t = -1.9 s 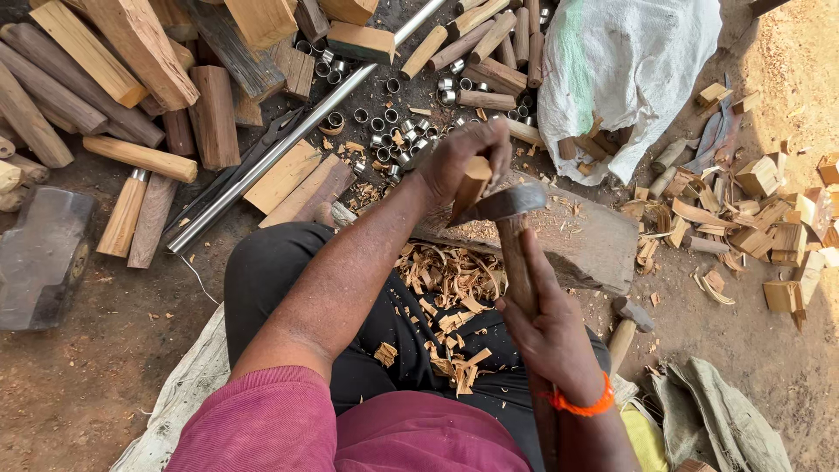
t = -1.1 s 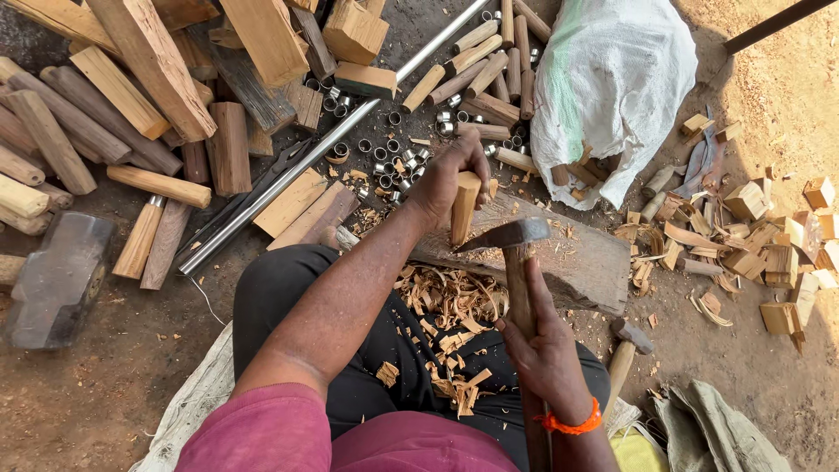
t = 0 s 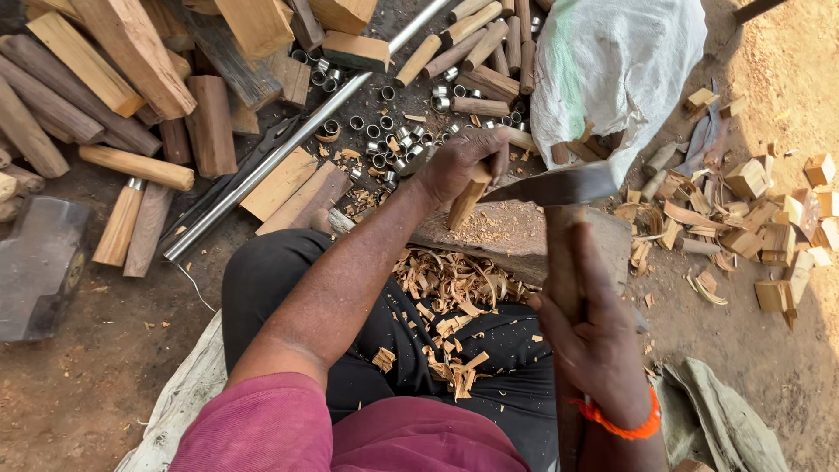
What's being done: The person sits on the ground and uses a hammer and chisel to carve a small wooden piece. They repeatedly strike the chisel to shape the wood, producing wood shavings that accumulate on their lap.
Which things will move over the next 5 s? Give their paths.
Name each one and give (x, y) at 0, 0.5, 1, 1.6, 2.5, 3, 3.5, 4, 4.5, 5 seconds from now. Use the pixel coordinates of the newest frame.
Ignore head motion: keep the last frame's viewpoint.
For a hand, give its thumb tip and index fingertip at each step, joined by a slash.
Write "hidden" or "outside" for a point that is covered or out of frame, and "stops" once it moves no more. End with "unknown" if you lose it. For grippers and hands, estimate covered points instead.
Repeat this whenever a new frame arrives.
small light wooden handle piece: (469, 194) (468, 195) (468, 190) (470, 198) (479, 128) (493, 139) (485, 161) (479, 194) (477, 201) (475, 204)
adze hammer with curved steel head and long wooden handle: (566, 269) (548, 276) (562, 281) (535, 267) (607, 299) (607, 299) (607, 299) (583, 282) (655, 286) (619, 266)
left hand: (502, 134)/(492, 171) (500, 132)/(491, 171) (498, 123)/(486, 156) (508, 145)/(474, 160) (463, 99)/(504, 121) (488, 114)/(512, 129) (481, 123)/(505, 155) (497, 166)/(497, 174) (504, 167)/(495, 183) (508, 169)/(496, 179)
right hand: (541, 307)/(586, 235) (525, 316)/(565, 248) (530, 306)/(578, 236) (521, 307)/(547, 241) (589, 464)/(630, 337) (483, 409)/(523, 326) (535, 330)/(591, 275) (520, 307)/(564, 242) (545, 317)/(602, 241) (533, 308)/(574, 233)

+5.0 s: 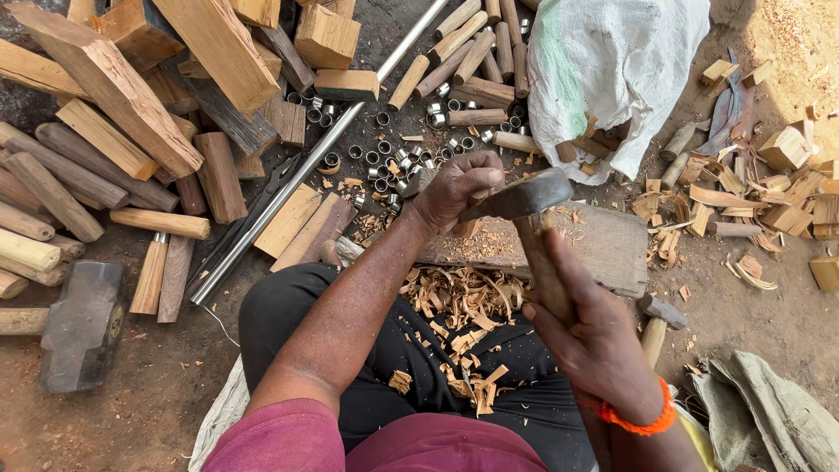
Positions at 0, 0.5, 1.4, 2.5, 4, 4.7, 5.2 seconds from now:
small light wooden handle piece: (471, 214) (472, 208) (475, 196) (466, 202) stops
adze hammer with curved steel head and long wooden handle: (547, 270) (520, 271) (507, 264) (524, 289) (513, 270) (501, 263) (491, 267)
left hand: (497, 175)/(488, 187) (494, 176)/(488, 186) (490, 168)/(488, 182) (489, 165)/(480, 183) stops
right hand: (532, 312)/(559, 232) (519, 308)/(534, 234) (512, 306)/(530, 230) (532, 329)/(564, 254) (523, 317)/(552, 237) (518, 307)/(538, 230) (515, 308)/(526, 233)

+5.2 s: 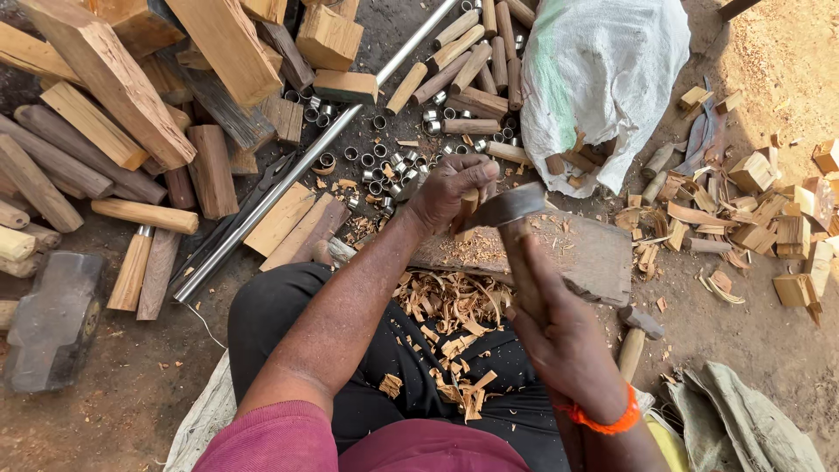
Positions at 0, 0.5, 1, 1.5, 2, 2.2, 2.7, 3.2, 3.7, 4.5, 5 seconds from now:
adze hammer with curved steel head and long wooden handle: (526, 271) (531, 269) (537, 271) (537, 271) (560, 277) (537, 270) (515, 276) (522, 278) (523, 278) (523, 282) (528, 265)
right hand: (517, 314)/(533, 241) (515, 312)/(541, 237) (518, 314)/(544, 239) (519, 312)/(551, 236) (533, 316)/(571, 238) (522, 310)/(551, 239) (503, 316)/(521, 242) (512, 311)/(538, 237) (505, 310)/(529, 236) (510, 329)/(524, 255) (510, 303)/(533, 227)

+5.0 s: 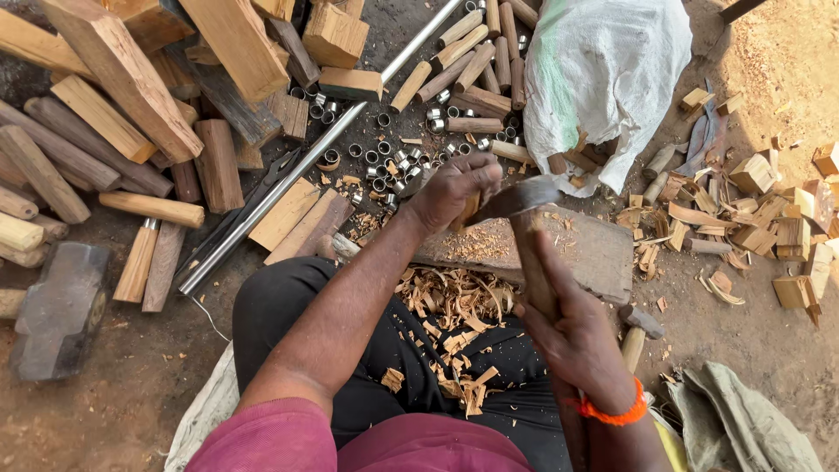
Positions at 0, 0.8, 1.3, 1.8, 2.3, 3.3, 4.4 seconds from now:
adze hammer with curved steel head and long wooden handle: (536, 265) (544, 271) (544, 269) (523, 268) (516, 269) (522, 279) (520, 270)
right hand: (517, 302)/(543, 227) (525, 314)/(548, 242) (523, 310)/(549, 240) (511, 314)/(525, 242) stops

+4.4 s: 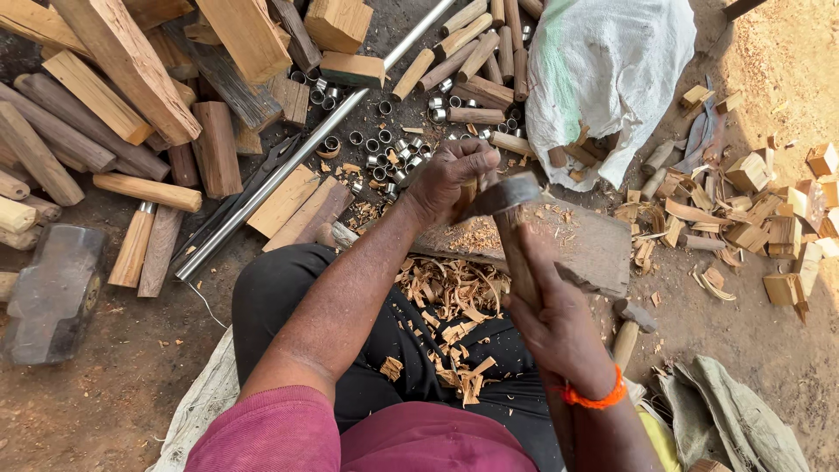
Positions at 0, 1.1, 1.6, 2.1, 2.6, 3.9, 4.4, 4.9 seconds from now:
adze hammer with curved steel head and long wooden handle: (520, 260) (535, 265) (552, 266) (522, 276) (570, 276) (598, 281) (616, 294) (609, 285)
left hand: (492, 159)/(482, 178) (484, 146)/(473, 166) (483, 143)/(470, 170) (459, 119)/(466, 163) (486, 147)/(473, 182) (488, 149)/(473, 184) (490, 152)/(475, 186) (480, 143)/(470, 182)
right hand: (510, 305)/(529, 229) (515, 307)/(548, 234) (532, 310)/(570, 239) (505, 307)/(537, 246) (540, 307)/(586, 234) (563, 315)/(634, 240) (575, 322)/(660, 246) (568, 319)/(650, 244)

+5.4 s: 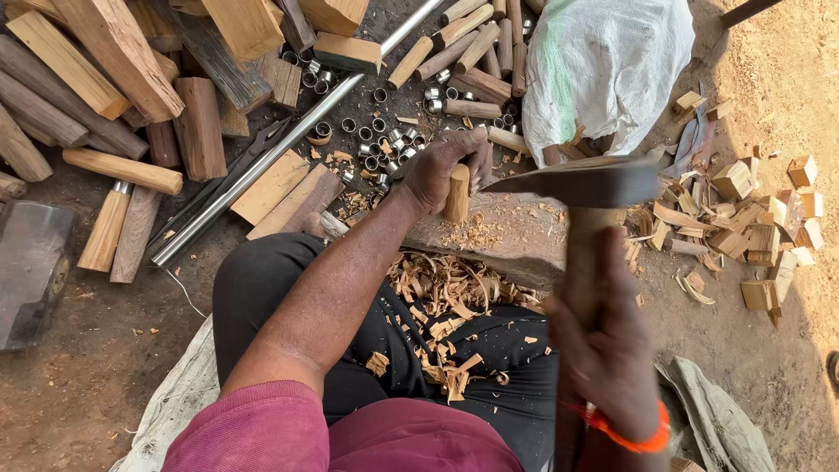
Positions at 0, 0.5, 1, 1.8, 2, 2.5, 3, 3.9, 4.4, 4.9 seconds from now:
small light wooden handle piece: (458, 193) (452, 194) (454, 189) (431, 214) (408, 260) (485, 299) (516, 271) (504, 188) (527, 187) (517, 255)
adze hammer with curved steel head and long wooden handle: (586, 269) (547, 267) (510, 263) (522, 297) (515, 297) (588, 288) (594, 302) (592, 276) (584, 270) (580, 272)
left hand: (478, 135)/(465, 174) (471, 131)/(459, 170) (463, 124)/(467, 170) (456, 223)/(437, 220) (442, 260)/(421, 251) (483, 287)/(499, 270) (548, 272)/(516, 234) (507, 213)/(502, 182) (545, 143)/(545, 172) (538, 155)/(523, 184)
right hand: (547, 307)/(613, 234) (517, 305)/(564, 233) (499, 297)/(533, 230) (504, 326)/(541, 265) (500, 320)/(535, 259) (560, 304)/(615, 250) (569, 309)/(627, 260) (565, 300)/(614, 246) (554, 302)/(603, 240) (552, 296)/(599, 237)

